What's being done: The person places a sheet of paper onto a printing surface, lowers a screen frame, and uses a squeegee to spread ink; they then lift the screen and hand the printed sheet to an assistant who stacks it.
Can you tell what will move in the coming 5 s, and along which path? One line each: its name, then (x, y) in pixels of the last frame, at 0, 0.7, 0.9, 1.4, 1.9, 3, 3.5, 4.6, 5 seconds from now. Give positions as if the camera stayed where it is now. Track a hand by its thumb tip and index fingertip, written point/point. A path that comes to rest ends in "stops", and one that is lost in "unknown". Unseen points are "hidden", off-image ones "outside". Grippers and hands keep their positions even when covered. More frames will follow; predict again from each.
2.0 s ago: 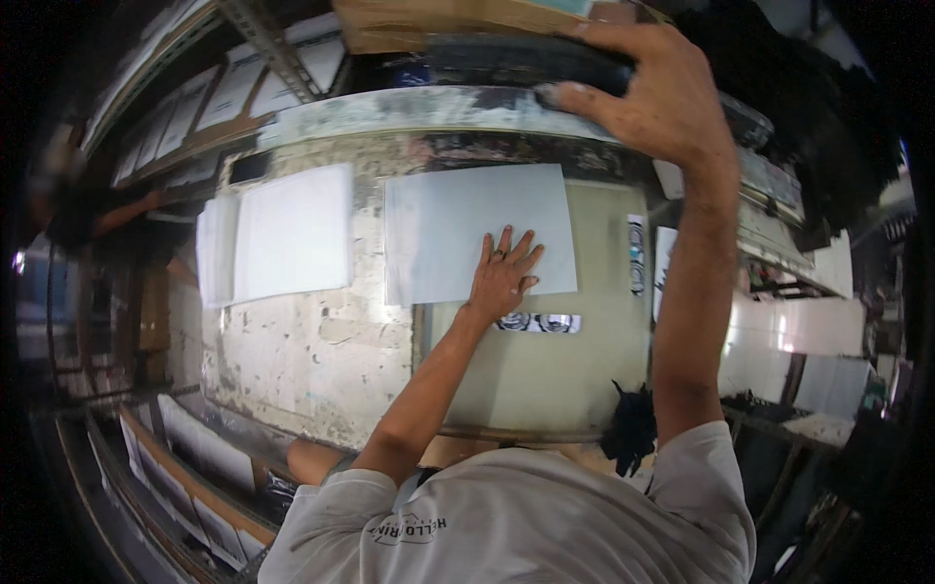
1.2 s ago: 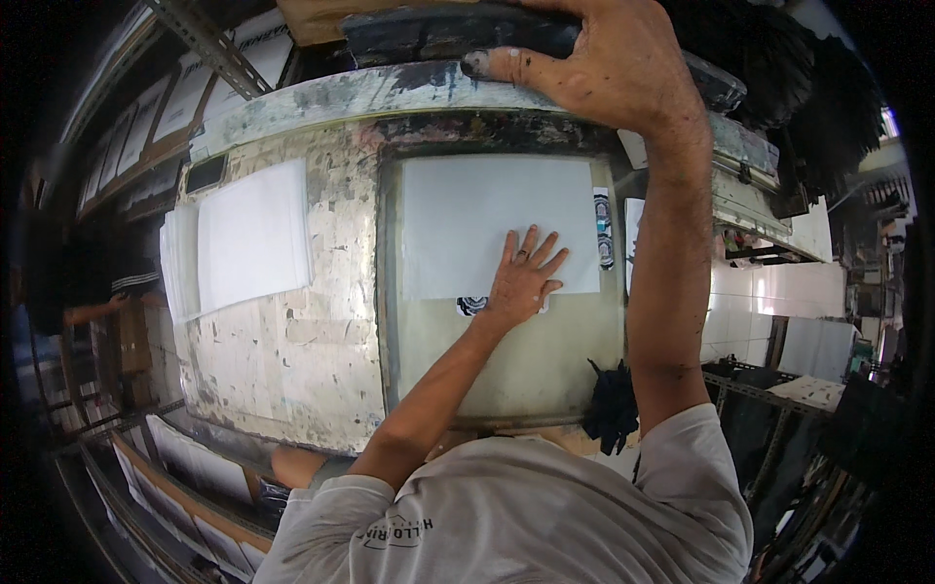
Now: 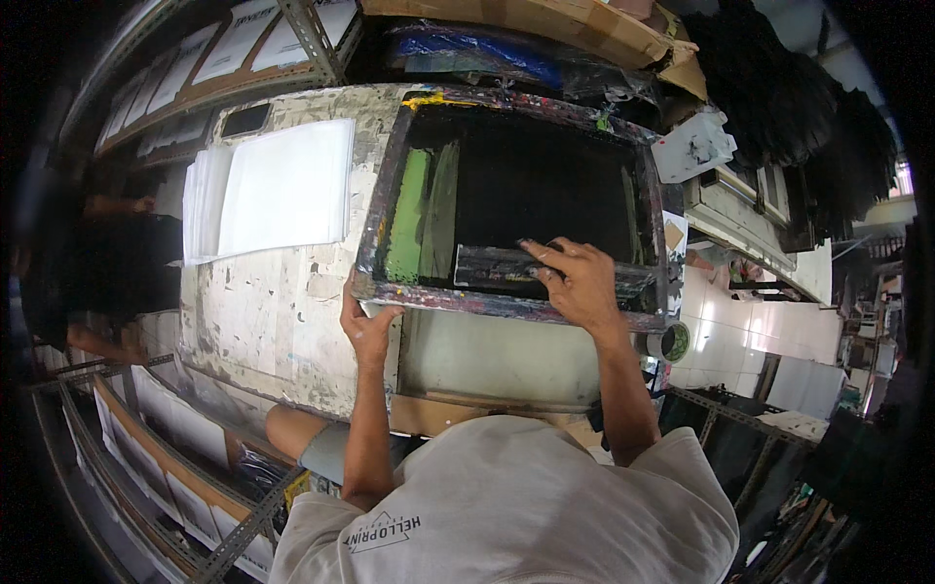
ink-stained screen printing frame: (519, 204) (512, 206) (513, 205) (519, 205) (565, 170) (517, 79) (501, 67) (545, 74) (571, 77)
black squeegee: (555, 273) (553, 143) (561, 122) (555, 226) (613, 171) (631, 55) (611, 41) (628, 48) (631, 47)
white sheet: hidden hidden hidden hidden (563, 257) (414, 208) (228, 223) hidden hidden
white sheet: (286, 187) (286, 187) (286, 187) (286, 187) (286, 187) (286, 187) (286, 187) (492, 197) (539, 210)
left hand: (404, 306)/(362, 268) (414, 316)/(369, 284) (413, 315)/(370, 285) (395, 306)/(361, 277) (355, 206)/(327, 190) (307, 252)/(311, 255) (333, 221)/(321, 210) (523, 243)/(529, 216) (569, 264)/(580, 239)
right hand: (538, 273)/(527, 242) (542, 157)/(534, 118) (544, 127)/(533, 98) (541, 227)/(520, 202) (558, 199)/(569, 122) (597, 72)/(615, 22) (599, 72)/(617, 20) (590, 64)/(615, 19) (590, 53)/(608, 18)

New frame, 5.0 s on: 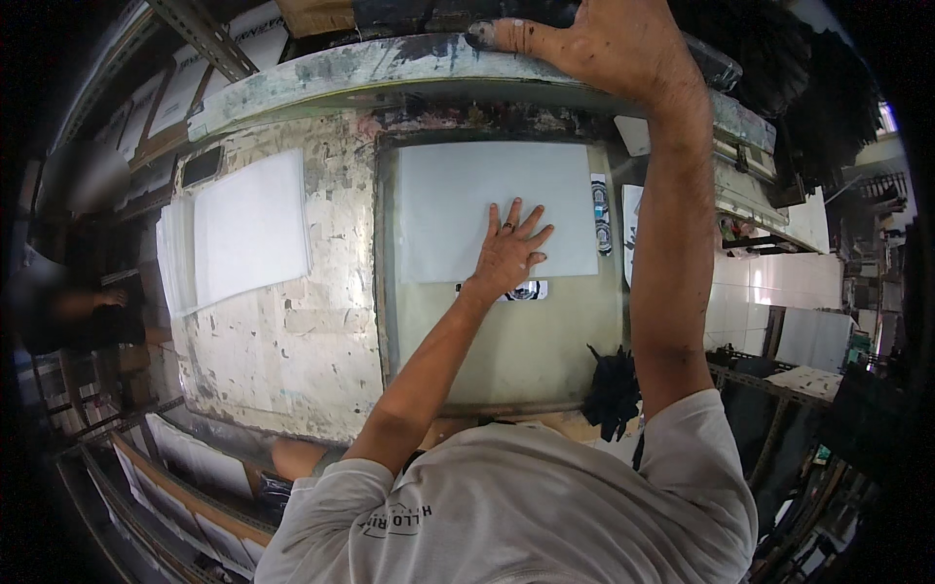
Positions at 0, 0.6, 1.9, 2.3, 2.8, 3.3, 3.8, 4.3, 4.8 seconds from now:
ink-stained screen printing frame: (482, 70) (478, 76) (471, 209) (469, 209) (474, 208) (472, 201) (484, 89) (490, 69) (456, 71)
black squeegee: (548, 18) (545, 20) (509, 257) (501, 118) (504, 159) (535, 240) (550, 35) (545, 15) (557, 11)
white sheet: (497, 210) (495, 215) hidden hidden hidden hidden (501, 231) (505, 238) (341, 263)
left hand: (542, 257)/(551, 229) (542, 264)/(549, 235) (389, 332)/(343, 308) (390, 336)/(343, 310) (378, 332)/(341, 311) (321, 284)/(272, 267) (416, 267)/(399, 267) (391, 242)/(395, 247) (259, 309)/(262, 311)
right hand: (495, 37)/outside (483, 55)/outside (501, 269)/(482, 226) (491, 134)/(474, 94) (499, 165)/(471, 146) (496, 276)/(491, 204) (485, 52)/outside (481, 27)/outside (495, 26)/outside

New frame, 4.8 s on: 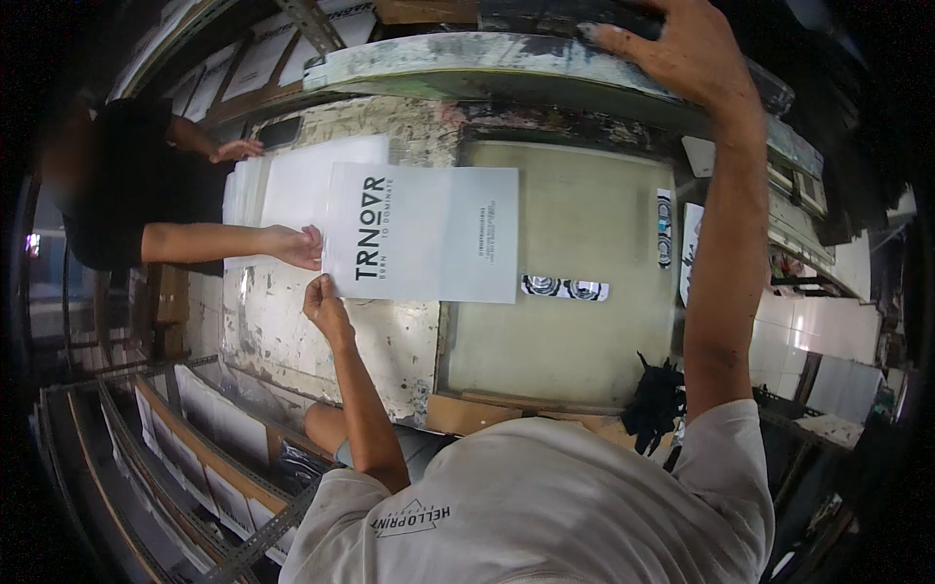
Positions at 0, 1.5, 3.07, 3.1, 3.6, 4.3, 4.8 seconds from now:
ink-stained screen printing frame: (555, 73) (546, 68) (574, 78) (582, 79) (553, 197) (545, 207) (544, 207)
black squeegee: (643, 32) (634, 34) (761, 80) (751, 88) (598, 218) (577, 206) (579, 115)
white sheet: (304, 182) (387, 197) (566, 212) (571, 213) hidden hidden hidden
left hand: (322, 275)/(324, 278) (436, 226)/(426, 212) (605, 268)/(614, 236) (605, 265)/(613, 231) (417, 259)/(365, 224) (453, 319)/(404, 287) (452, 320)/(403, 290)
right hand: (593, 38)/(612, 2) (605, 46)/(624, 2) (580, 38)/(598, 5) (585, 38)/(603, 6) (592, 232)/(580, 184) (570, 220)/(558, 176) (567, 122)/(553, 91)

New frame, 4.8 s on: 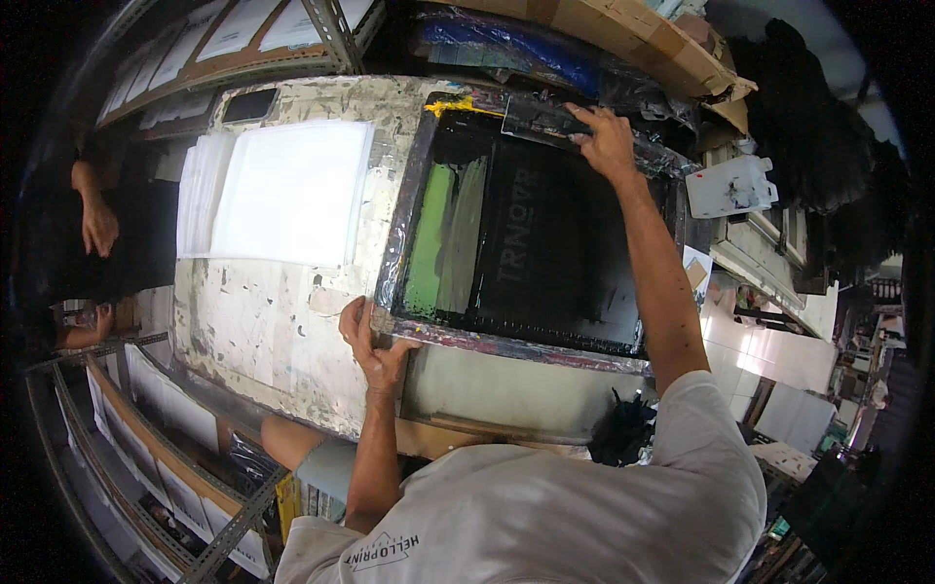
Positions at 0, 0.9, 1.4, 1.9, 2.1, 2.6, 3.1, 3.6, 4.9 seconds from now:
ink-stained screen printing frame: (535, 228) (610, 237) (642, 134) (643, 111) (636, 103) (596, 79) (592, 69) (611, 83) (637, 159)
black squeegee: (587, 134) (661, 238) (705, 107) (728, 88) (738, 86) (708, 73) (704, 66) (716, 64) hidden
white sheet: hidden (598, 328) (560, 242) (556, 241) (504, 232) (266, 231) (266, 231) (266, 231) hidden
white sheet: (292, 193) (292, 193) (292, 193) (292, 193) (292, 193) (292, 193) (291, 194) (446, 244) (574, 251)
left hand: (422, 339)/(371, 302) (374, 246)/(311, 214) (456, 280)/(440, 275) (446, 262)/(430, 242) (380, 259)/(358, 241) (274, 281)/(251, 282) (324, 235)/(320, 234) (470, 275)/(465, 243) (537, 250)/(521, 198)
right hand: (573, 139)/(565, 103) (601, 272)/(630, 187) (668, 97)/(691, 48) (681, 87)/(697, 44) (689, 90)/(708, 48) (671, 88)/(694, 36) (673, 84)/(691, 29) (677, 81)/(695, 37) (668, 116)/(689, 68)

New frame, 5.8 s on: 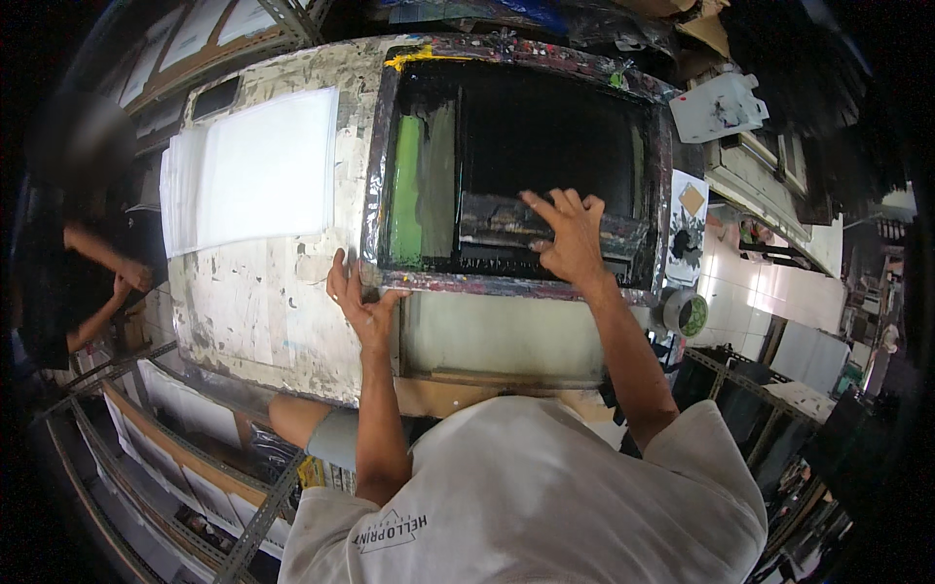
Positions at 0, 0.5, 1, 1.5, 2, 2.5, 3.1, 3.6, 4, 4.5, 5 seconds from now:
ink-stained screen printing frame: (523, 168) (520, 170) (525, 169) (562, 161) (592, 58) (580, 42) (506, 29) (506, 21) (503, 14) (517, 18) (590, 33)
black squeegee: (552, 229) (559, 76) (569, 145) (616, 186) (669, 32) (665, 13) outside outside outside outside (701, 32)
white sheet: (554, 179) (554, 179) (554, 179) (554, 179) (545, 177) (549, 173) (315, 220) (260, 271) (260, 271) (260, 271) hidden
white sheet: (266, 168) (266, 168) (266, 168) (266, 168) (266, 168) (266, 168) (266, 168) (266, 168) (261, 172) (373, 173) (528, 158)
left hand: (410, 288)/(362, 259) (412, 295)/(359, 262) (394, 291)/(353, 260) (326, 218)/(266, 197) (441, 221)/(421, 220) (429, 201)/(430, 209) (234, 288)/(233, 290) (325, 209)/(309, 200) (315, 212)/(307, 212) (411, 216)/(398, 192) (550, 213)/(561, 187)
right hand: (540, 241)/(527, 191) (546, 84)/(536, 45) (553, 145)/(530, 119) (569, 224)/(586, 135) (620, 11)/outside (606, 5)/outside (644, 18)/outside (640, 22)/outside (638, 19)/outside (643, 21)/outside outside

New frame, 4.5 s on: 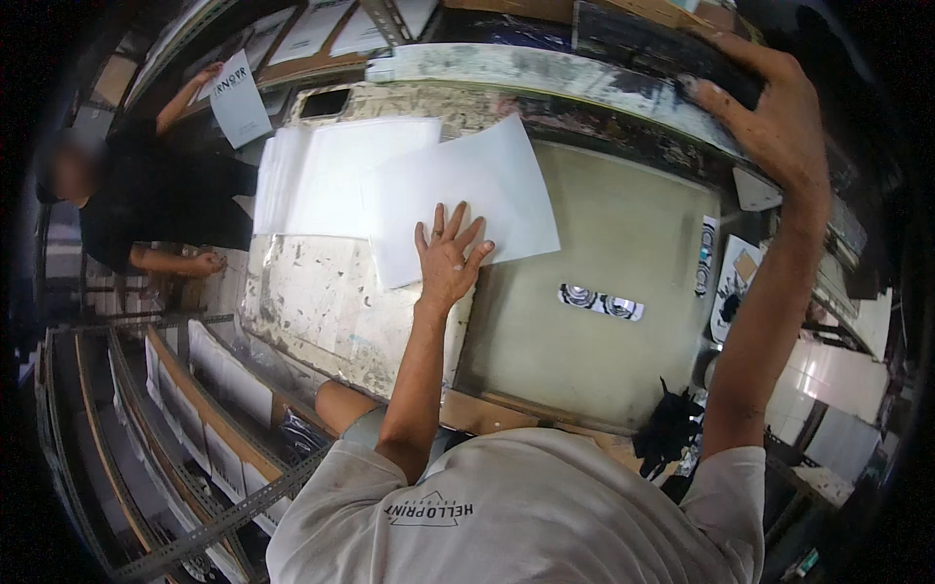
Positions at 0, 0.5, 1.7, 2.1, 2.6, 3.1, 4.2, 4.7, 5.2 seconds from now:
ink-stained screen printing frame: (599, 85) (652, 104) (643, 118) (602, 219) (594, 216) (592, 213) (639, 197) (675, 125) (651, 100)
black squeegee: (701, 61) (739, 102) hidden (636, 264) (620, 268) (635, 137) (695, 189) (724, 93) (721, 76)
white sheet: (465, 201) (603, 211) (623, 232) (623, 232) (623, 232) (623, 232) (623, 232) (618, 228) (587, 216)
left hand: (492, 246)/(483, 223) (615, 264)/(628, 241) (617, 263)/(615, 218) (454, 270)/(419, 234) (478, 312)/(440, 278) (476, 314)/(440, 281) (432, 205)/(400, 182) (521, 256)/(507, 257) (463, 228)/(468, 234)
right hand: (698, 93)/(720, 44) (680, 74)/(700, 47) (681, 100)/(703, 55) (634, 272)/(634, 228) (607, 276)/(602, 232) (623, 143)/(615, 105) (644, 220)/(660, 141) (673, 84)/(684, 37) (669, 67)/(683, 28)

